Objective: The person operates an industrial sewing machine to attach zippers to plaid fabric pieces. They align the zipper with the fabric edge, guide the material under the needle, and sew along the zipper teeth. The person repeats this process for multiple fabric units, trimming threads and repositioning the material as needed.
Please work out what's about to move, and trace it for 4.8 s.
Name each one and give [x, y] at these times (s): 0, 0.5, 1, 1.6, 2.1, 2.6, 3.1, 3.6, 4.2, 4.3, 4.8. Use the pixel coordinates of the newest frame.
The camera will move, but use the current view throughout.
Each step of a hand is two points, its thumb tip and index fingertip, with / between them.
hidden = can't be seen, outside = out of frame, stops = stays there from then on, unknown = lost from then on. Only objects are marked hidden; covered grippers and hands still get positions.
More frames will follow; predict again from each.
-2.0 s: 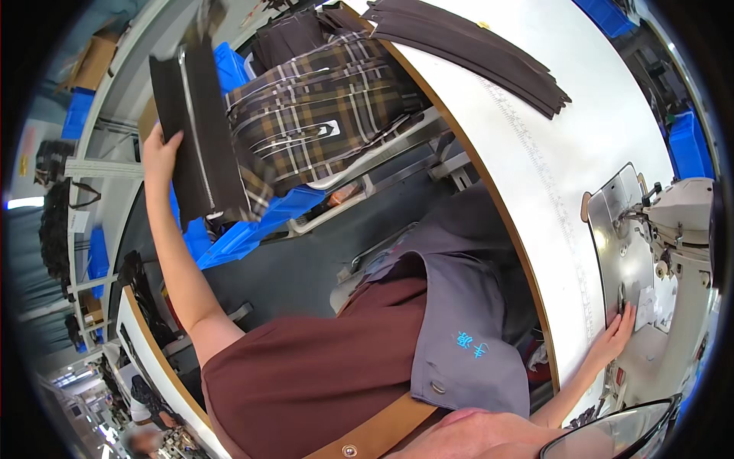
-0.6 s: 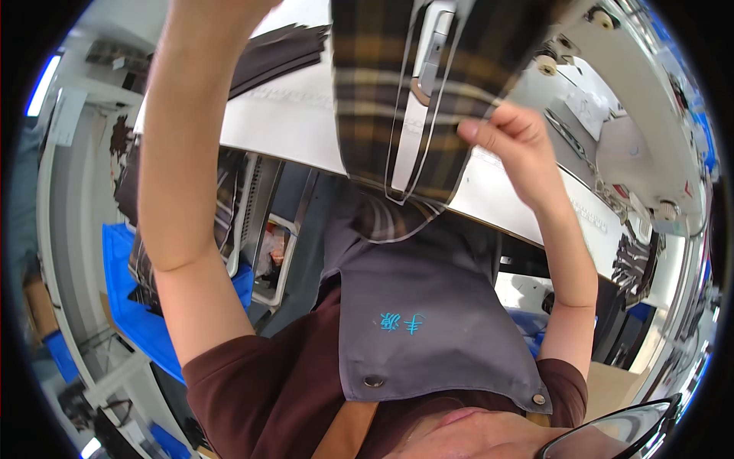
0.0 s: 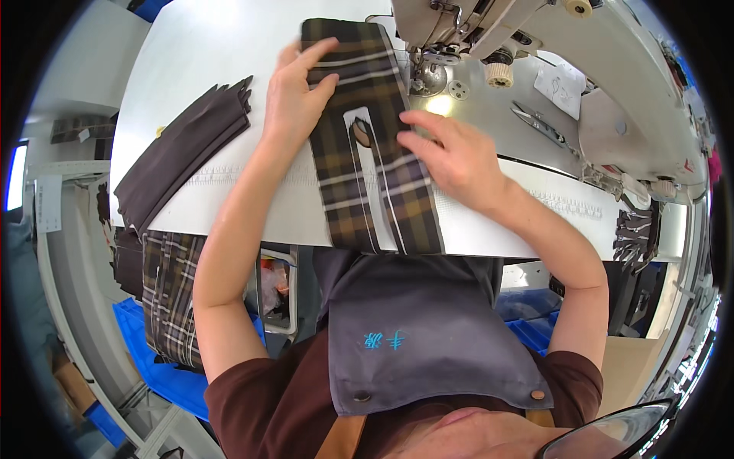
plaid fabric panel with slot: [369, 161] [411, 171] [395, 175] [416, 170] [402, 176] [415, 175] [420, 174] [379, 168] [378, 158] [381, 158] [385, 159]
left hand: [331, 70]/[335, 49] [397, 120]/[404, 95] [391, 80]/[394, 62] [401, 93]/[405, 76] [402, 89]/[396, 76] [405, 130]/[405, 93] [410, 128]/[416, 93] [381, 114]/[391, 86] [376, 108]/[388, 84] [380, 107]/[392, 84] [381, 105]/[395, 82]
right hand: [424, 149]/[409, 133] [467, 128]/[453, 110] [430, 107]/[420, 89] [449, 95]/[451, 89] [492, 92]/[492, 82] [439, 104]/[453, 72] [441, 119]/[450, 76] [634, 236]/[635, 224] [636, 222]/[642, 208] [631, 212]/[633, 201] [631, 212]/[627, 195]

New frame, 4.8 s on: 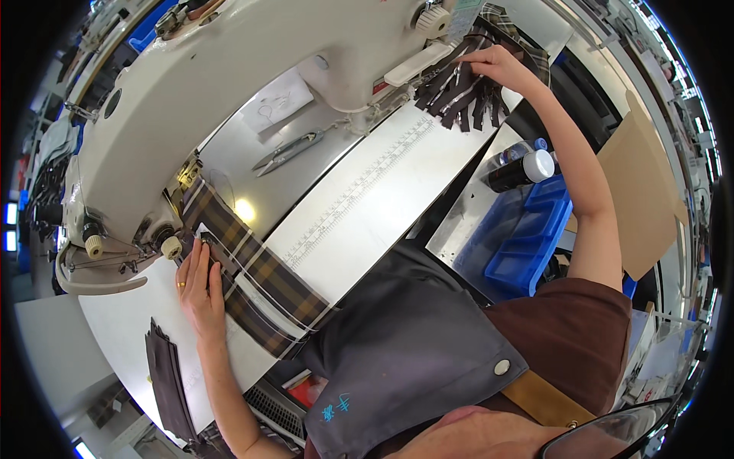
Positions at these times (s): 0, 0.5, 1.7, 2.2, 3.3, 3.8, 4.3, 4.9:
plaid fabric panel with slot: [258, 281] [252, 270] [252, 270] [276, 284] [277, 285] [276, 259] [281, 240] [276, 243]
brown metal-toothed zipper: [461, 78] [436, 176] [247, 283] [260, 275] [262, 275] [271, 265] [275, 243] [272, 248]
left hand: [212, 266]/[202, 245] [289, 277]/[273, 244] [258, 312]/[272, 300] [219, 257]/[211, 246] [218, 262]/[215, 244] [211, 302]/[207, 287] [175, 345]/[163, 342] [161, 343]/[149, 339]
right hand: [473, 66]/[454, 60] [447, 138]/[416, 127] [236, 238]/[208, 245] [243, 245]/[227, 247] [244, 234]/[223, 235] [242, 232]/[223, 228] [242, 217]/[224, 218] [240, 222]/[222, 222]

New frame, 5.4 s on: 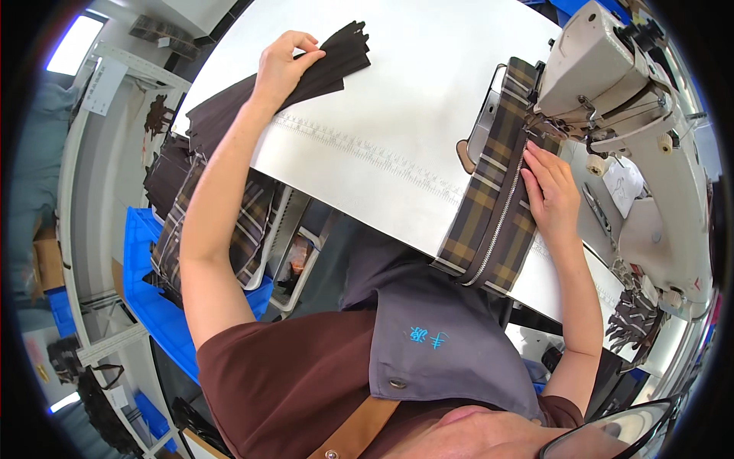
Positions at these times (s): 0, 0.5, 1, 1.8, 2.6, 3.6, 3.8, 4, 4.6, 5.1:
plaid fabric panel with slot: [491, 201] [483, 205] [489, 204] [517, 228] [516, 227] [515, 232] [515, 233] [515, 233] [515, 223] [514, 224]
brown metal-toothed zipper: [502, 212] [496, 209] [498, 208] [499, 209] [498, 209] [496, 210] [496, 210] [496, 209] [493, 206] [491, 202]
dark brown fabric strip: [292, 71] [398, 195] [415, 188] [466, 200] [465, 201] [465, 200] [465, 200] [466, 198] [463, 193] [461, 190]
left hand: [319, 53]/[312, 50] [367, 189]/[402, 167] [415, 157]/[449, 142] [485, 151]/[515, 147] [484, 152]/[515, 146] [471, 155]/[516, 153] [470, 158]/[515, 154] [474, 156]/[519, 152] [487, 165]/[519, 147] [490, 169]/[516, 145]
right hand: [526, 170]/[527, 152] [518, 166]/[523, 150] [518, 172]/[525, 155] [515, 176]/[523, 155] [516, 176]/[522, 156] [516, 170]/[532, 132] [517, 171]/[532, 135] [515, 171]/[529, 144] [662, 267]/[686, 252] unknown

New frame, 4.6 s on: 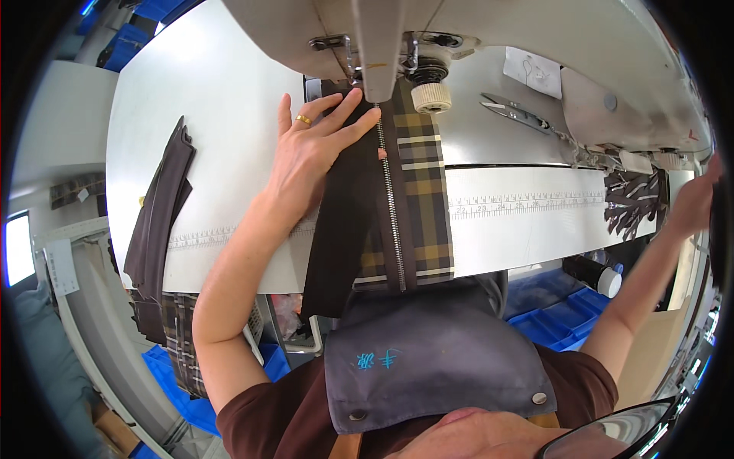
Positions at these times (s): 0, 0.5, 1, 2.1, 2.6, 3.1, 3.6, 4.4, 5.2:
plaid fabric panel with slot: [417, 201] [416, 202] [417, 199] [422, 196] [422, 198] [423, 199] [424, 203] [403, 231] [417, 228]
brown metal-toothed zipper: [389, 193] [385, 190] [388, 191] [395, 190] [396, 192] [396, 192] [396, 197] [412, 197] [418, 210]
dark brown fabric strip: [344, 207] [340, 205] [341, 206] [350, 207] [353, 210] [351, 209] [348, 208] [355, 218] [369, 223]
left hand: [359, 154]/[377, 113] [365, 155]/[373, 114] [364, 152]/[376, 112] [370, 149]/[380, 112] [356, 148]/[381, 111] [359, 145]/[381, 109] [352, 143]/[379, 108] [351, 278]/[365, 257] [379, 280]/[388, 263]

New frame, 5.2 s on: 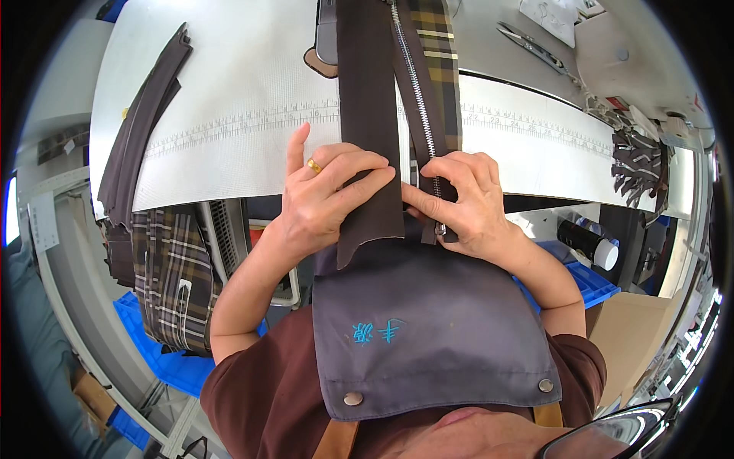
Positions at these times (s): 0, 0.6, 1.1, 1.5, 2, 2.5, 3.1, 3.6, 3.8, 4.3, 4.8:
plaid fabric panel with slot: [422, 138] [431, 135] [438, 140] [435, 142] [434, 119] [432, 113] [428, 102] [408, 122] [401, 119] [395, 100] [390, 88]
brown metal-toothed zipper: [424, 120] [423, 123] [407, 127] [404, 124] [403, 102] [401, 95] [398, 83] [397, 52] [396, 40] [393, 23] [394, 18]
dark brown fabric strip: [369, 126] [370, 128] [370, 132] [370, 130] [373, 120] [370, 104] [367, 83] [366, 59] [366, 42] [362, 15] outside
left hand: [375, 194]/[387, 172] [360, 196]/[383, 170] [365, 195]/[386, 170] [368, 197]/[385, 172] [341, 134]/[372, 115] [376, 69]/[379, 40] [374, 67]/[385, 35] [374, 63]/[380, 35] [376, 63]/[380, 37] [378, 56]/[390, 24] [371, 35]/[385, 20]
right hand: [419, 215]/[403, 190] [442, 217]/[429, 207] [413, 226]/[408, 215] [420, 233]/[408, 214] [431, 204]/[407, 178] [426, 206]/[405, 188] [413, 197]/[400, 160] [414, 145]/[402, 111] [412, 118]/[401, 87] [407, 59]/[396, 32] [418, 54]/[397, 31]

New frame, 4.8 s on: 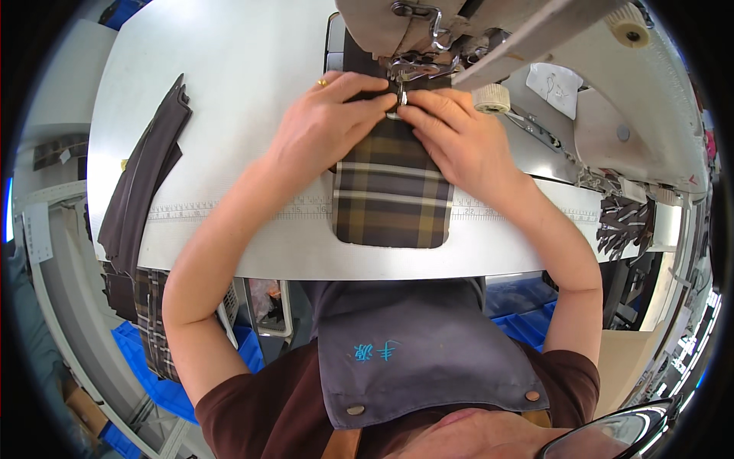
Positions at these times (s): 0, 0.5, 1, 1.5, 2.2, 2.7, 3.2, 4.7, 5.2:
plaid fabric panel with slot: [392, 172] [389, 163] [392, 163] [390, 163] [386, 160] [355, 125] [385, 145] [385, 163] [385, 163]
dark brown fabric strip: [365, 69] [367, 58] [368, 56] [366, 56] [364, 62] hidden hidden [362, 54] [365, 55]
left hand: [376, 113]/[392, 97] [377, 98]/[388, 86] [380, 100]/[392, 90] [373, 99]/[384, 87] [380, 86]/[381, 77] [372, 79]/[377, 76] [375, 77]/[376, 73] [367, 99]/[387, 90] [359, 99]/[384, 92]
right hand: [422, 133]/[403, 110] [449, 88]/[434, 83] [433, 76]/[420, 83] [416, 104]/[410, 91] [405, 114]/[410, 95] [351, 175]/[345, 155] [400, 215]/[382, 194] [424, 131]/[399, 105] [428, 122]/[403, 97]

